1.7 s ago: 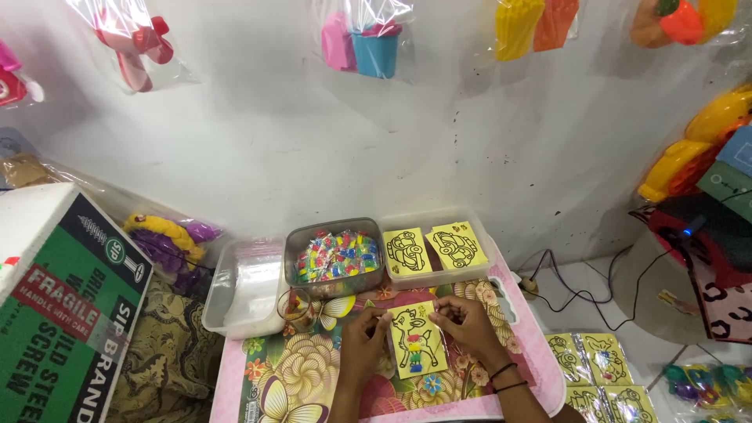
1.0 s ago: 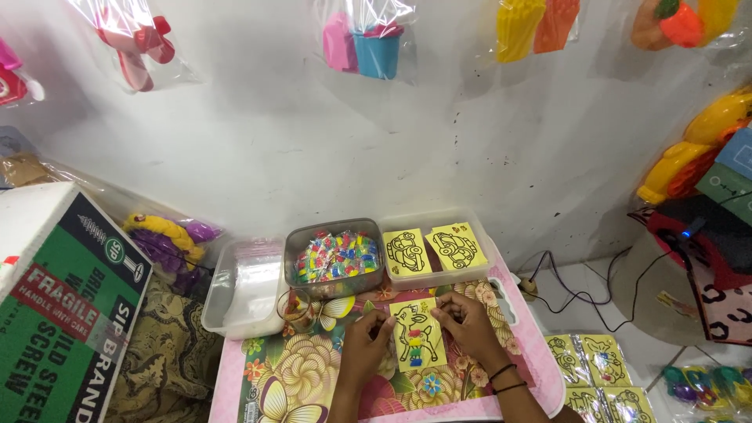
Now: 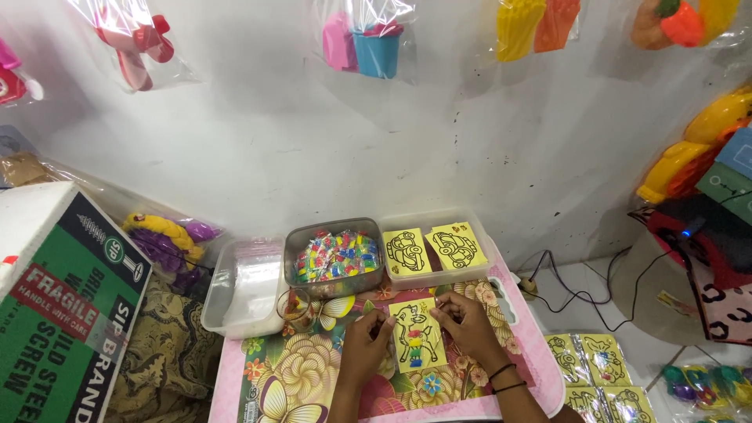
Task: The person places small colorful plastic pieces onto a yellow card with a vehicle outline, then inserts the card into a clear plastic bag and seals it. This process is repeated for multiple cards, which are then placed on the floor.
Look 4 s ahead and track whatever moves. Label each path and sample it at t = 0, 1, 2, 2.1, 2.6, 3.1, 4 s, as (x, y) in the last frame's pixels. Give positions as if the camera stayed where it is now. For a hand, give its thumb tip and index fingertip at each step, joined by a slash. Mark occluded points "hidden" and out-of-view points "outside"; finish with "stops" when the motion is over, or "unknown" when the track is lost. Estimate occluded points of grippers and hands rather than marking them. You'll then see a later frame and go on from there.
bagged yellow deer card with colorful pieces: (417, 335) (417, 335) (418, 335) (418, 335) (420, 336) (423, 335) outside
left hand: (392, 321)/(390, 333) (392, 321)/(391, 333) (391, 320)/(392, 329) (391, 320)/(391, 329) (392, 322)/(393, 329) (394, 322)/(391, 334) (364, 321)/(363, 327)
right hand: (433, 314)/(433, 309) (433, 313)/(434, 308) (433, 313)/(435, 310) (434, 313)/(434, 309) (437, 310)/(435, 310) (439, 309)/(438, 307) outside

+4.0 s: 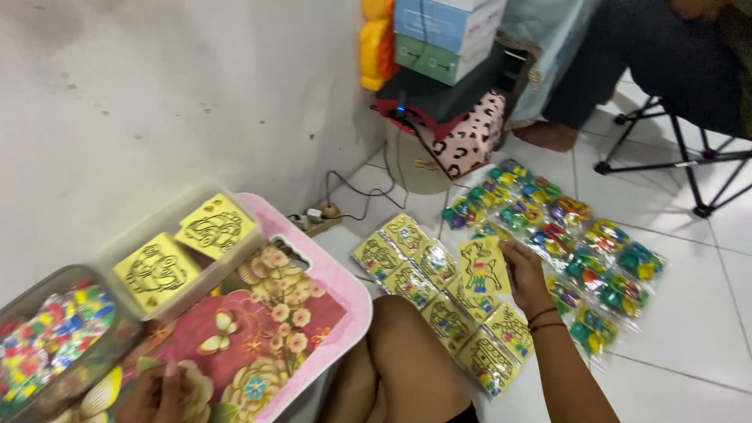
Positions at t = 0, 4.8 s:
bagged yellow deer card with colorful pieces: (483, 267) (380, 259)
right hand: (503, 245)/(495, 247) (386, 269)/(370, 255)

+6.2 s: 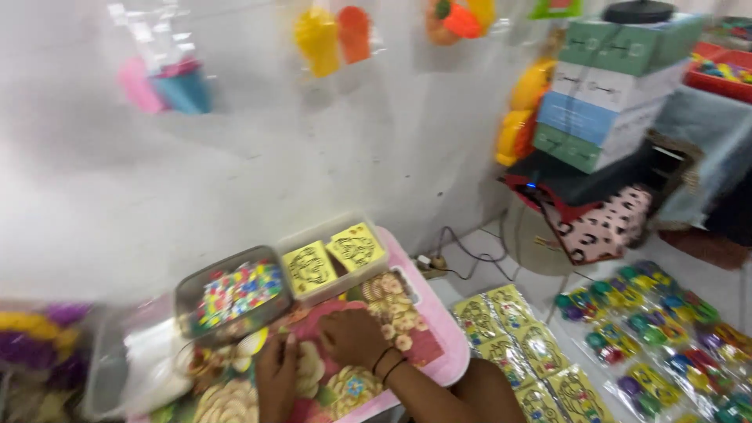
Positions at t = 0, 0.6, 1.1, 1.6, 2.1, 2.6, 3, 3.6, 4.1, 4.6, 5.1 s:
clear plastic bag: hidden hidden hidden hidden hidden hidden (151, 355) (122, 270) (286, 338) (313, 348) (318, 347)
left hand: (293, 342)/(299, 348) (268, 349)/(283, 359) (281, 346)/(294, 358) (283, 349)/(292, 363) (130, 349)/(120, 336) (160, 369)/(164, 353) (170, 363)/(144, 364) (100, 308)/(122, 285) (260, 361)/(276, 340) (291, 360)/(290, 340) (297, 358)/(306, 352)
right hand: (327, 333)/(326, 335) (315, 338)/(322, 337) (324, 334)/(331, 336) (328, 334)/(336, 337) (334, 334)/(342, 333) (340, 333)/(351, 333) (340, 331)/(352, 332) (334, 333)/(342, 334) (340, 320)/(320, 331) (340, 335)/(333, 338) (342, 325)/(336, 323)

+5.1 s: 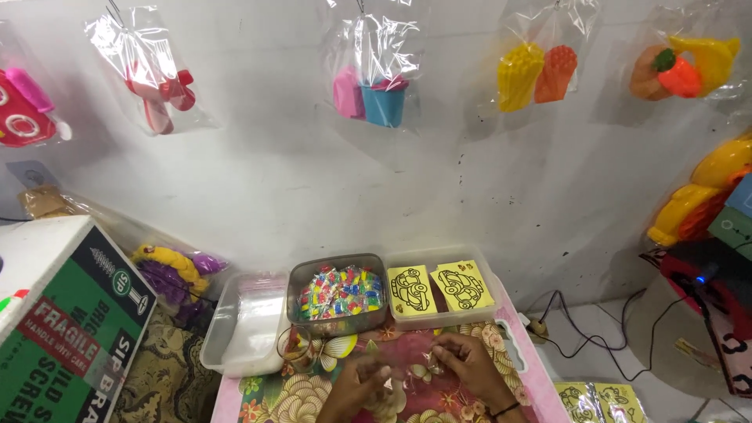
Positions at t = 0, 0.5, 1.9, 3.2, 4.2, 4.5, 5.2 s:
clear plastic bag: (408, 368) (409, 367) (407, 360) (407, 352) (399, 350) stops
left hand: (388, 372)/(394, 368) (383, 362)/(379, 378) (367, 358)/(385, 369) (374, 362)/(384, 367) (356, 354)/(369, 360) stops
right hand: (435, 354)/(430, 350) (438, 349)/(436, 351) (452, 343)/(432, 331) (469, 339)/(459, 318) (448, 295)/(458, 289) (460, 297)/(462, 292) (440, 280)/(456, 282)

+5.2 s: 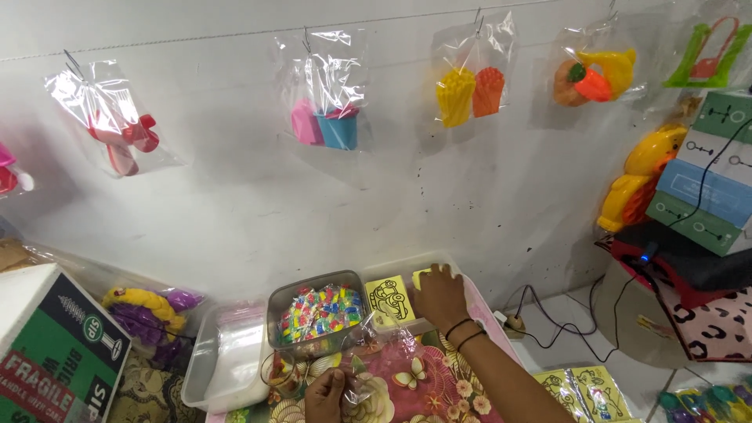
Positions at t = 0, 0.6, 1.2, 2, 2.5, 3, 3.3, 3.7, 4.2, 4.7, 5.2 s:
yellow card with car outline: (389, 300) (389, 298) (385, 290) (434, 327) (434, 325) (426, 333) (421, 338) (406, 346) (391, 359) (387, 363) (373, 373)
left hand: (340, 370)/(354, 375) (341, 370)/(355, 374) (340, 371)/(355, 374) (347, 370)/(362, 370) (352, 372)/(363, 375) (353, 370)/(364, 374) (361, 375)/(369, 378) (365, 379)/(370, 379) (365, 380)/(367, 381) stops
right hand: (412, 287)/(428, 287) (402, 309)/(417, 304) (400, 300)/(411, 304) (442, 338)/(452, 315) (441, 338)/(454, 320) (434, 345)/(447, 323) (426, 348)/(440, 325) (423, 351)/(432, 332) (415, 357)/(416, 347) (415, 358)/(414, 352) (406, 369)/(402, 364)

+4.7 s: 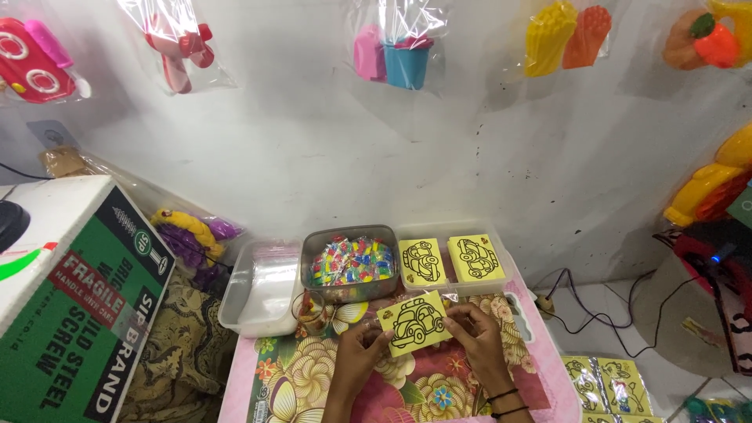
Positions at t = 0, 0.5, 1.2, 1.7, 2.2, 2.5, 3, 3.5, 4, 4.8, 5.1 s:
yellow card with car outline: (415, 323) (400, 330) (398, 327) (393, 323) (396, 332) stops
small packet of colorful pieces: hidden hidden hidden hidden hidden (359, 275) (387, 268) (458, 291) (399, 260) (464, 305) (447, 316)
left hand: (391, 335)/(392, 337) (392, 335)/(390, 332) (388, 332)/(388, 325) (384, 329)/(383, 319) (383, 335)/(386, 327) (382, 334)/(383, 332) (383, 332)/(385, 323) stops
right hand: (445, 323)/(445, 317) (435, 333)/(431, 326) (452, 319)/(442, 317) (488, 308)/(478, 311) (360, 273)/(366, 274) (352, 279)/(369, 288) (393, 269)/(396, 263) (470, 293)/(474, 274) (404, 268)/(392, 229) (467, 311)/(478, 273) (445, 324)/(455, 274)

